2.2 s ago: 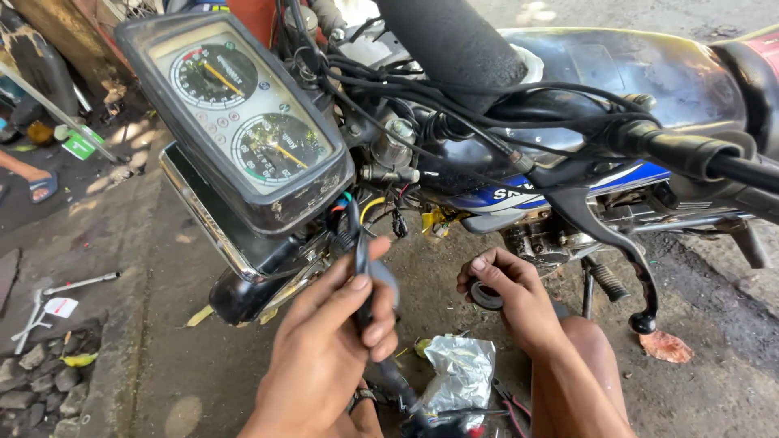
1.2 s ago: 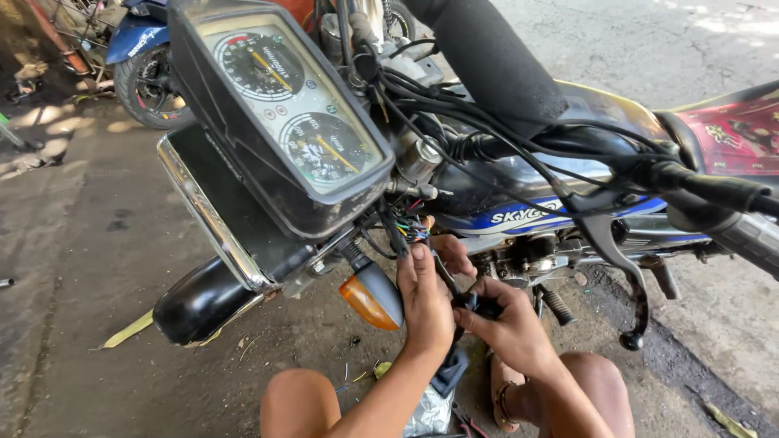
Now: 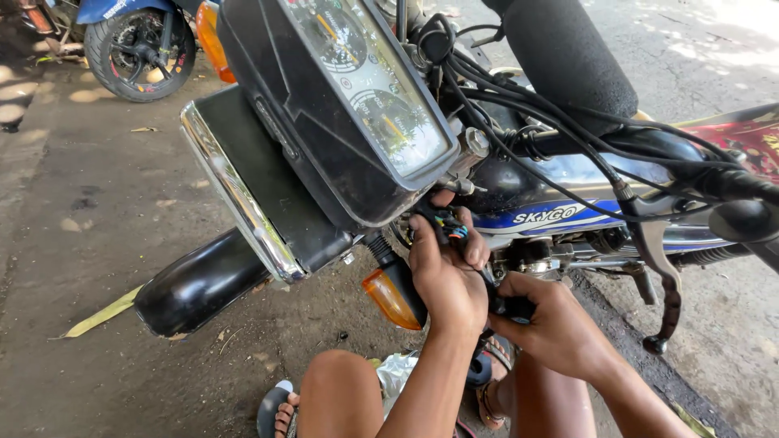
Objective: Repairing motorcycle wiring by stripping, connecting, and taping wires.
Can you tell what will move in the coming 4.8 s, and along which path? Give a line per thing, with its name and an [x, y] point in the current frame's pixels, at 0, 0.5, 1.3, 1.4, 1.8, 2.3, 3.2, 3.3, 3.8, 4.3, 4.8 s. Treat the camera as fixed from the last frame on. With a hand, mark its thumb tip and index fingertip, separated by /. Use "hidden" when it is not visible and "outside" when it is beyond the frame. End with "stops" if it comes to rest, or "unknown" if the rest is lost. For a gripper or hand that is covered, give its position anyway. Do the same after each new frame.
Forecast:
black electrical tape roll: [516, 309] [523, 278] [508, 253] [512, 249] [516, 237] [511, 227] [490, 240] [492, 237] [496, 233] [489, 240] [485, 270]
black sleeved wire harness with switch: [482, 270] [470, 264] [470, 271] [467, 275] [470, 272] [471, 274] [463, 270] [463, 271] [480, 275] [465, 265] [454, 266]
left hand: [421, 219]/[447, 201] [423, 219]/[447, 220] [453, 251]/[456, 246] [444, 249]/[456, 248] [448, 251]/[456, 252] [452, 251]/[454, 247] [457, 247]/[448, 249] [454, 247]/[448, 250] [470, 236]/[466, 236] [457, 232]/[471, 235] [454, 240]/[451, 248]
right hand: [489, 316]/[510, 317] [481, 283]/[491, 274] [495, 265]/[492, 235] [495, 257]/[486, 226] [507, 228]/[510, 205] [497, 243]/[501, 207] [486, 265]/[495, 247] [488, 260]/[495, 245] [494, 251]/[502, 243] [473, 254]/[484, 260] [480, 294]/[483, 265]

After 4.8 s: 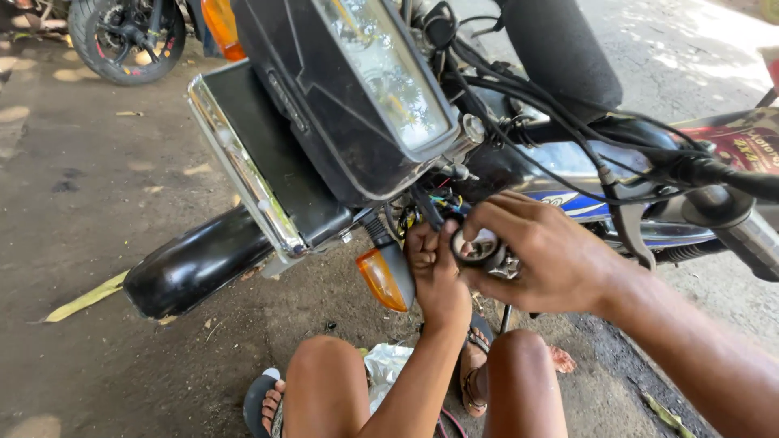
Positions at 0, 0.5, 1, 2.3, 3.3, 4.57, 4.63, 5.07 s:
black electrical tape roll: [477, 248] [431, 249] [427, 243] [476, 221] [477, 222] [483, 230] [481, 232] [429, 240]
black sleeved wire harness with switch: [446, 249] hidden hidden [445, 229] [450, 231] [462, 252] [470, 257] [433, 274]
left hand: [446, 224]/[444, 231] [444, 248]/[434, 233] [466, 240]/[432, 227] [438, 214]/[446, 220] [446, 204]/[468, 209] [447, 244]/[437, 223] [458, 252]/[422, 218] [470, 247]/[438, 227]
right hand: [471, 270]/[475, 243] [411, 243]/[462, 226] [440, 214]/[446, 188] [461, 243]/[483, 227] [467, 245]/[479, 230] [490, 239]/[497, 243] [492, 239]/[494, 243] [413, 268]/[439, 216]

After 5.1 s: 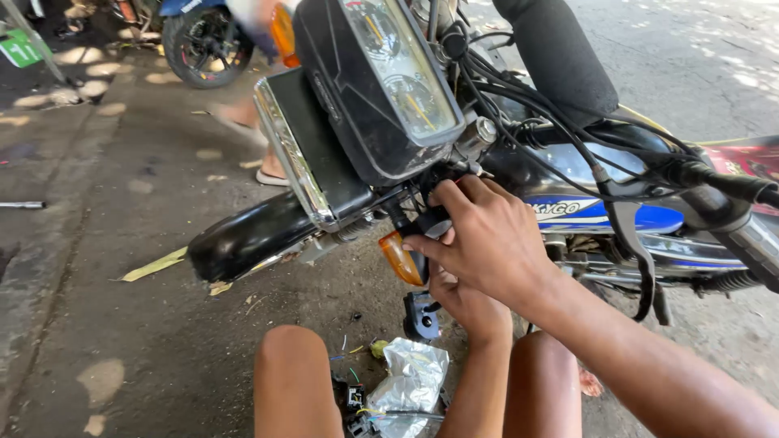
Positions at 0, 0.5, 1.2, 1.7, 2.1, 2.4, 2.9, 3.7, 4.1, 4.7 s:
black electrical tape roll: [432, 224] [444, 222] [482, 211] [483, 217] [486, 217] [478, 227] [470, 255] [442, 232] [489, 214] [485, 226]
black sleeved wire harness with switch: [441, 262] [455, 249] [463, 245] [458, 236] [462, 237] [463, 235] hidden hidden [486, 251] [471, 257]
left hand: [477, 240]/[448, 219] [457, 230]/[459, 221] [435, 219]/[440, 224] [450, 216]/[464, 223] [457, 215]/[471, 238] [463, 217]/[477, 225] [539, 218]/[547, 223] [471, 213]/[476, 214] [454, 217]/[467, 224] [449, 215]/[467, 236]
right hand: [416, 247]/[443, 204] [448, 215]/[450, 200] [470, 217]/[460, 218] [465, 222]/[480, 224] [471, 220]/[491, 231] [457, 242]/[487, 241] [454, 266]/[467, 246] [474, 212]/[469, 202] [497, 222]/[460, 205] [465, 231]/[480, 234]

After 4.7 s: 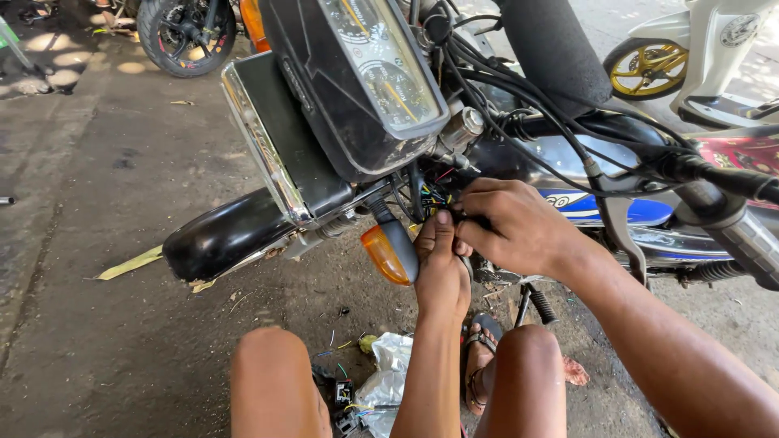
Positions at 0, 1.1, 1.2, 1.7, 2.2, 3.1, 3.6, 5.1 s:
black electrical tape roll: [476, 220] [492, 194] [487, 200] [487, 214] [485, 230] [427, 215] [429, 210] [413, 220]
black sleeved wire harness with switch: [461, 252] [474, 234] [470, 231] [470, 230] [455, 230] [467, 244] [478, 238] [384, 225]
left hand: [438, 209]/[457, 231] [437, 239]/[428, 214] [425, 227]/[433, 203] [440, 206]/[447, 200] [428, 190]/[450, 196] [466, 234]/[446, 206] [439, 213]/[438, 208] [394, 216]/[387, 203]
right hand: [455, 226]/[470, 228] [507, 189]/[498, 197] [503, 196]/[495, 207] [496, 212]/[495, 227] [484, 230]/[485, 242] [448, 228]/[425, 204] [438, 199]/[458, 193] [443, 201]/[426, 205]

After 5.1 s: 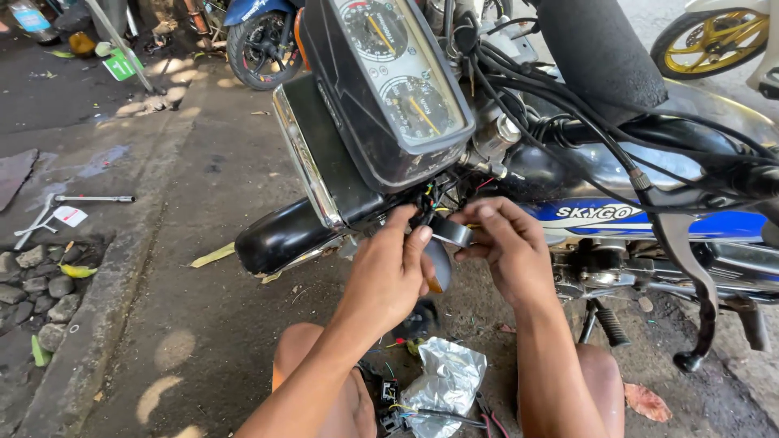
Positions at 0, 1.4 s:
left hand: [424, 230]/[422, 216] [424, 227]/[415, 192]
right hand: [482, 214]/[464, 217] [464, 254]/[470, 246]

